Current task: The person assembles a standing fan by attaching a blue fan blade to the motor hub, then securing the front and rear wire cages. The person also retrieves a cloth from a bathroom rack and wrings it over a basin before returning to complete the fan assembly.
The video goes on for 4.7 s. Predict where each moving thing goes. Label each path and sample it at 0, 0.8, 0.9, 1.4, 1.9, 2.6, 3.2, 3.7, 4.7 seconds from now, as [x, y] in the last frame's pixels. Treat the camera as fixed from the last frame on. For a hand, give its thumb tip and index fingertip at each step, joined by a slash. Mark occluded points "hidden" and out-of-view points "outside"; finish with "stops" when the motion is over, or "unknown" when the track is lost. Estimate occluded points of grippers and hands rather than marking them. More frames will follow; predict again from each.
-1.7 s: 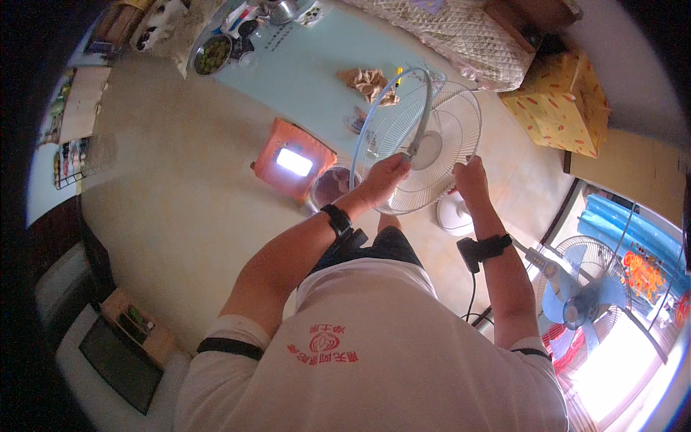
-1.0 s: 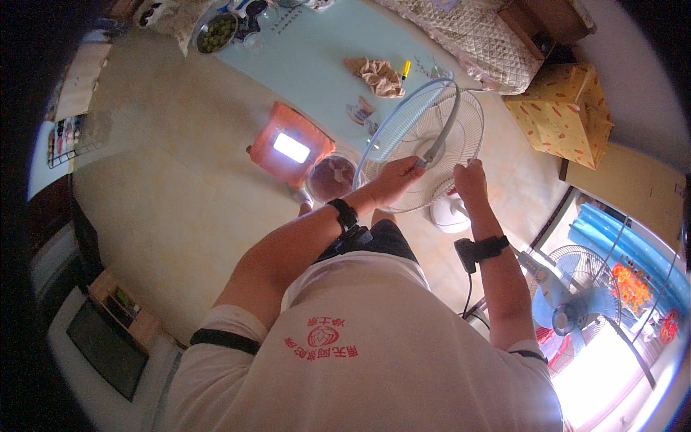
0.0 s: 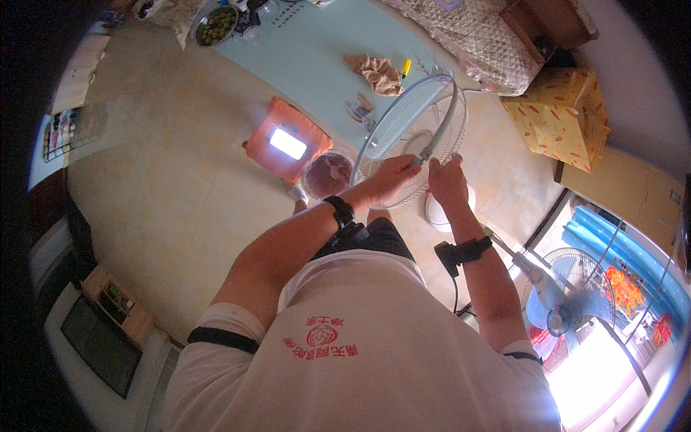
white wire front fan cage: [419, 144] [410, 138] [408, 137] [405, 137] [404, 137] stops
left hand: [422, 169]/[411, 173] [412, 163]/[408, 168] [414, 164]/[406, 166] [412, 172]/[401, 157] [413, 172]/[401, 163] [414, 175]/[404, 165] [413, 174]/[408, 165] [413, 173]/[407, 163] [404, 168]/[389, 157]
right hand: [431, 158]/[454, 159] [413, 164]/[433, 142] [417, 157]/[440, 143] [427, 144]/[445, 133] [451, 123]/[460, 113] [465, 92]/[474, 105] [465, 91]/[472, 101] [462, 94]/[467, 91] [475, 102]/[478, 106]

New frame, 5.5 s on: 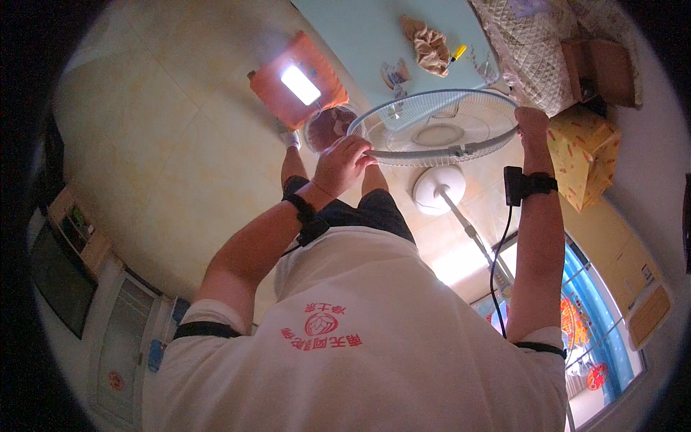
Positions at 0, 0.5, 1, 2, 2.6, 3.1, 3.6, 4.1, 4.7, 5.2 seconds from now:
left hand: [374, 162]/[369, 147] [374, 161]/[369, 150] [379, 162]/[387, 147] [437, 188]/[450, 172] [435, 190]/[444, 177] [428, 189]/[441, 178] [437, 193]/[438, 177] [441, 174]/[435, 166] [424, 172]/[421, 164] [413, 173]/[422, 164]
right hand: [519, 118]/[522, 124] [518, 119]/[522, 125] [514, 119]/[515, 128] [510, 104]/[510, 118] [506, 100]/[514, 115] [507, 112]/[513, 117] [506, 113]/[512, 119] [502, 109]/[509, 119] [492, 83]/[493, 76] [454, 59]/[449, 51]

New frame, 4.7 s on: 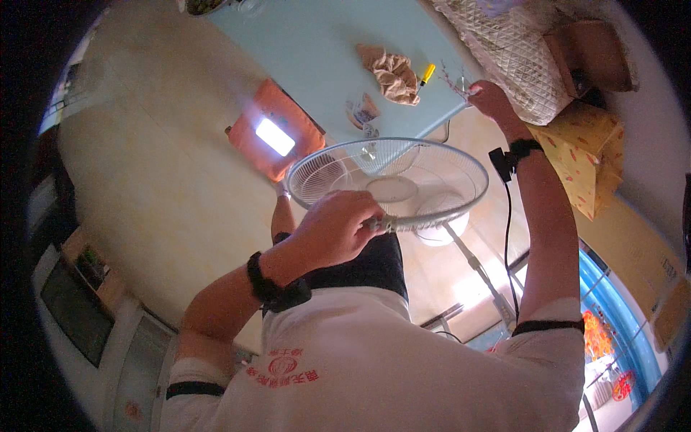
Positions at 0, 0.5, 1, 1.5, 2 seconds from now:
white wire front fan cage: [391, 188] [400, 177] [415, 186] [425, 197] [418, 194]
blue-grey plastic fan rim ring: [389, 184] [400, 179] [415, 179] [427, 191] [420, 191]
yellow-handled screwdriver: [426, 77] [426, 77] [498, 109] [454, 242] [428, 218]
left hand: [379, 230]/[374, 221] [363, 234]/[370, 224] [374, 212]/[376, 196] [371, 194]/[381, 175] [366, 190]/[372, 174]
right hand: [470, 99]/[471, 91] [428, 80]/[422, 72] [492, 114]/[496, 106] [469, 256]/[476, 247] [451, 243]/[459, 236]

